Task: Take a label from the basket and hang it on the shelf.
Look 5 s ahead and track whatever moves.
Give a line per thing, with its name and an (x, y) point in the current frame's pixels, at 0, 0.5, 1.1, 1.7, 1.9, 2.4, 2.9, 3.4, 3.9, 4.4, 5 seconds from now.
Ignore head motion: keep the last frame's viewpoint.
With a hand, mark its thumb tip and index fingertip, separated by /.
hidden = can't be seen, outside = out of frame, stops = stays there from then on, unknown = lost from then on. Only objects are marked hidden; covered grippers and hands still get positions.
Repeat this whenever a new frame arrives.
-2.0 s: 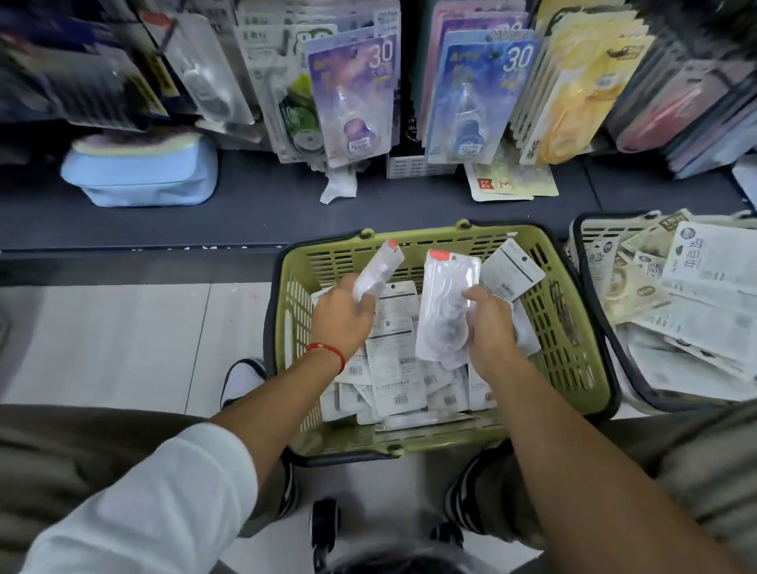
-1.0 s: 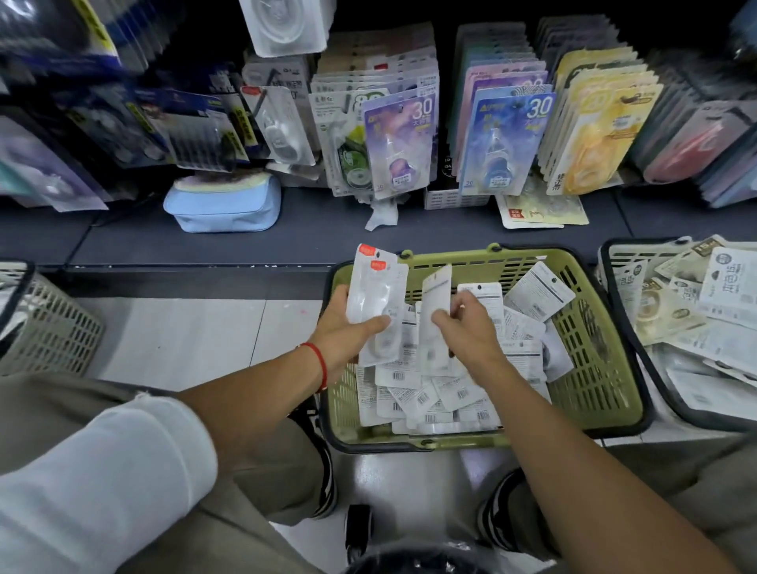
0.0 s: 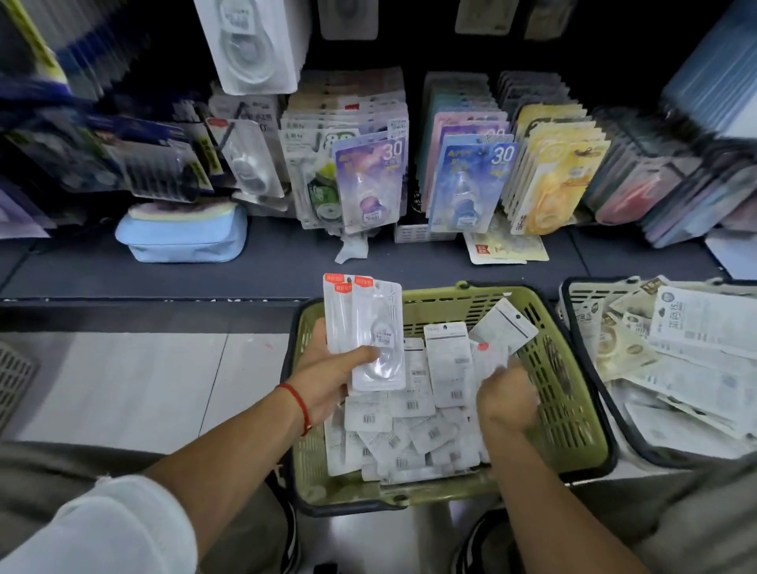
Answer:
white correction tape pack: (335, 322) (282, 105) outside outside outside outside outside outside outside outside outside
white correction tape pack: (348, 331) (318, 140) (199, 15) outside outside (227, 14) outside outside outside outside hidden
white correction tape pack: (378, 334) (353, 140) (266, 34) (235, 16) (247, 11) outside outside hidden hidden hidden hidden
white correction tape pack: (487, 367) (414, 145) (347, 30) (344, 1) outside hidden hidden hidden hidden hidden hidden
left hand: (381, 355)/(359, 318) (369, 172)/(345, 112) (304, 61)/(256, 15) (254, 43)/outside (263, 34)/(207, 0) (273, 43)/(224, 9) (255, 29)/outside (275, 21)/outside (264, 58)/outside (306, 61)/(280, 6) (312, 78)/(291, 9)
right hand: (502, 372)/(506, 369) (449, 97)/(428, 114) outside/(341, 14) outside outside outside outside outside outside (298, 13)/(298, 3) outside

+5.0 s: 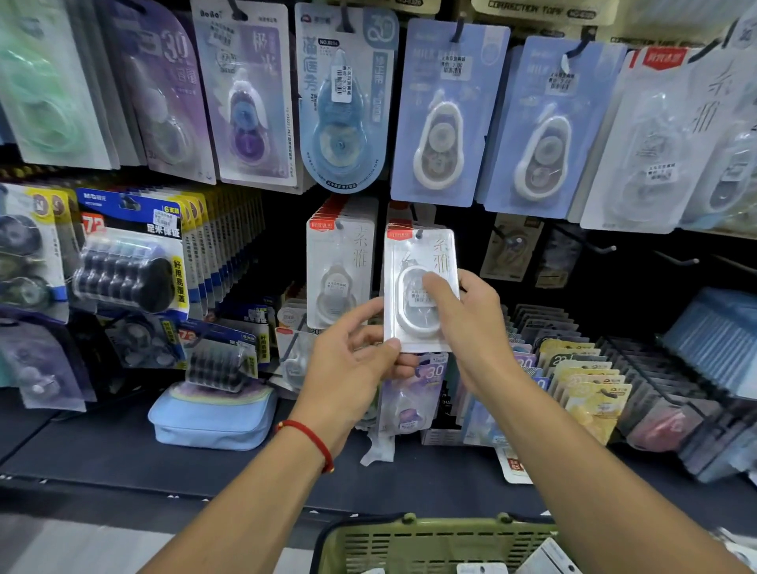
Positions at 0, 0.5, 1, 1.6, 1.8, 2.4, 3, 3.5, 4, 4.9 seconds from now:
white correction tape pack: (420, 288) (410, 259) (406, 252) (432, 310) stops
white correction tape pack: hidden hidden hidden outside outside outside outside outside outside (338, 530)
white correction tape pack: hidden hidden hidden hidden hidden hidden outside outside outside (361, 546)
white correction tape pack: hidden hidden hidden hidden hidden hidden hidden hidden outside (411, 567)
left hand: (394, 343)/(386, 298) (359, 366)/(357, 291) (348, 372)/(357, 305) outside outside outside outside outside/(336, 569) outside/(365, 571) (409, 571)/(368, 525)
right hand: (425, 273)/(423, 276) (409, 315)/(403, 270) (416, 306)/(402, 261) outside outside outside outside outside outside outside

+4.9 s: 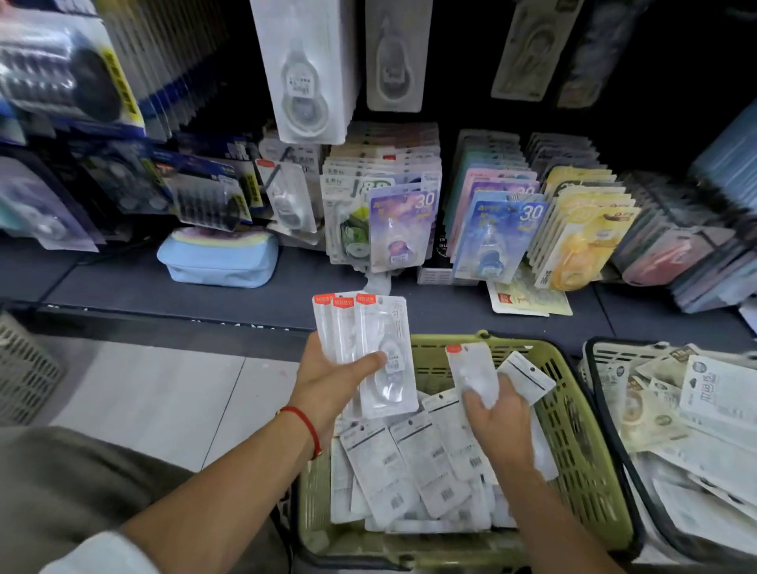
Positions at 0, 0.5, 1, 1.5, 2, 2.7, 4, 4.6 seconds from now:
white correction tape pack: (324, 331) (225, 88) (182, 62) (227, 74) (209, 70) (244, 70) (379, 59) (384, 50)
white correction tape pack: (345, 343) (265, 103) (227, 77) (261, 80) (283, 103) (326, 99) hidden hidden
white correction tape pack: (386, 355) (321, 121) (281, 92) (323, 99) (395, 66) (393, 21) hidden hidden
white correction tape pack: (474, 379) (422, 118) (396, 69) (389, 7) hidden hidden hidden hidden
left hand: (385, 360)/(353, 331) (323, 130)/(275, 94) (285, 103)/(230, 65) (324, 108)/(279, 76) (295, 89)/(254, 62) (318, 75)/(281, 71) (353, 157)/(323, 71) (325, 169)/(323, 85)
right hand: (469, 387)/(480, 382) (432, 110)/(426, 100) (410, 47)/(407, 71) (349, 85)/(354, 93) (397, 64)/(411, 48) (328, 106)/(339, 98) (385, 65)/(398, 67) (374, 132)/(374, 74)

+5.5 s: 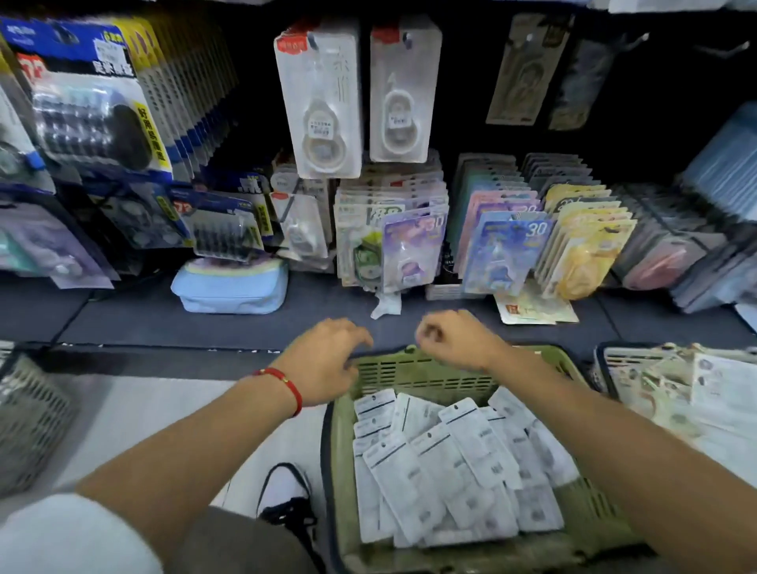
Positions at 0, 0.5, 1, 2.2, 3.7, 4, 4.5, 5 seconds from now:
white correction tape pack: hidden hidden hidden (398, 369) (269, 133) (253, 128) (315, 160) (315, 148)
white correction tape pack: hidden hidden (470, 422) (424, 377) (327, 159) (317, 146) (400, 123) (412, 104)
left hand: (348, 361)/(370, 342) (397, 457)/(413, 437) (426, 443)/(411, 413) (405, 393)/(405, 368) (328, 142)/(295, 125) (315, 129)/(280, 124) (333, 157)/(315, 139) (328, 155)/(293, 122)
right hand: (427, 337)/(426, 343) (454, 484)/(464, 427) (499, 439)/(487, 422) (443, 352)/(437, 345) (417, 103)/(421, 89) (424, 97)/(445, 85) (404, 120)/(406, 115) (416, 116)/(444, 94)

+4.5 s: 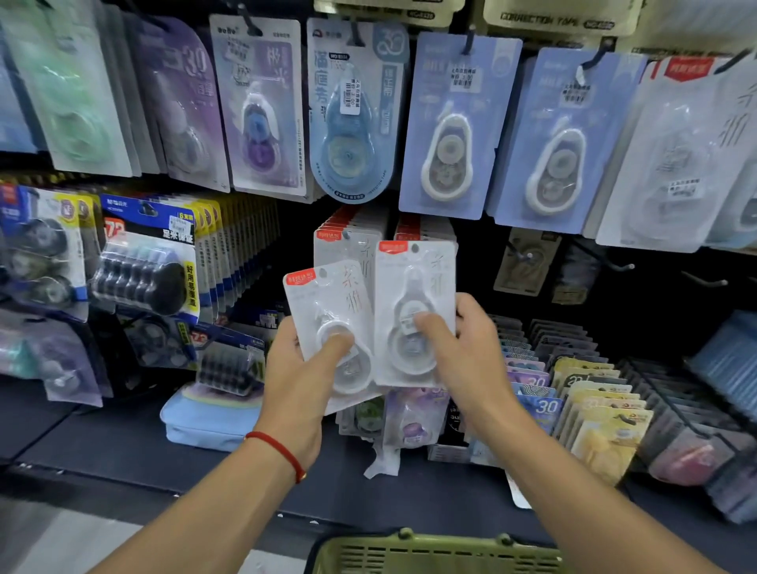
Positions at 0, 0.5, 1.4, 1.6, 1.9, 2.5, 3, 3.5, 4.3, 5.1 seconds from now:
white correction tape pack: (331, 331) (332, 325) (416, 295) (417, 290) (419, 290) (419, 271) stops
white correction tape pack: (414, 312) (426, 293) hidden hidden hidden hidden hidden hidden hidden hidden
left hand: (348, 333)/(334, 314) (344, 333)/(317, 304) (376, 365)/(376, 311) (367, 368)/(363, 308) (361, 379)/(365, 319) outside outside outside outside outside
right hand: (417, 312)/(420, 305) (429, 306)/(455, 288) (424, 320)/(457, 284) (411, 357)/(409, 303) (424, 358)/(414, 302) outside outside outside outside outside

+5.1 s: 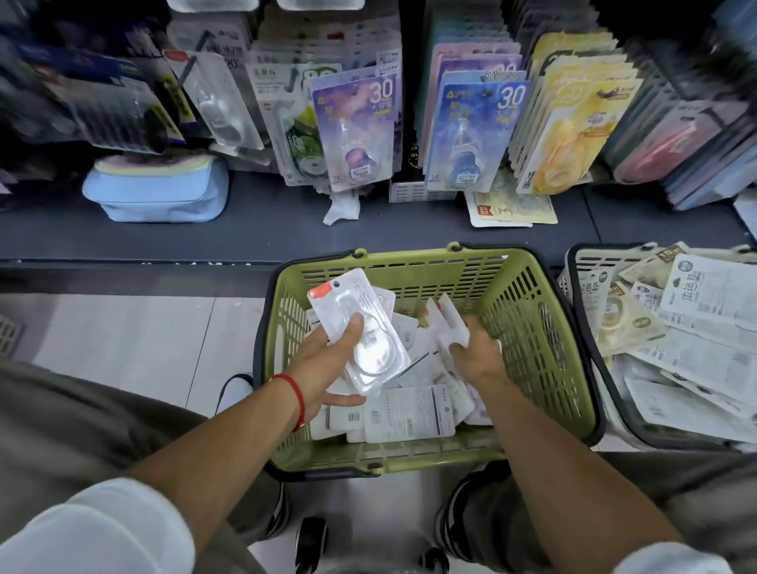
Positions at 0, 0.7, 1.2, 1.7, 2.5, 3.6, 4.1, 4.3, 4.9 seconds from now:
white correction tape pack: (349, 337) (288, 240) outside outside outside outside outside outside outside
white correction tape pack: (450, 331) (406, 206) outside outside outside hidden hidden hidden hidden
white correction tape pack: (358, 329) (349, 234) (255, 9) (285, 6) outside outside hidden hidden hidden
white correction tape pack: hidden hidden hidden hidden (297, 5) outside outside outside outside
left hand: (362, 315)/(362, 320) (361, 241)/(343, 202) (283, 16)/outside (315, 28)/outside outside outside outside outside outside
right hand: (457, 345)/(464, 325) (401, 236)/(393, 204) outside outside outside (397, 0)/outside outside outside outside

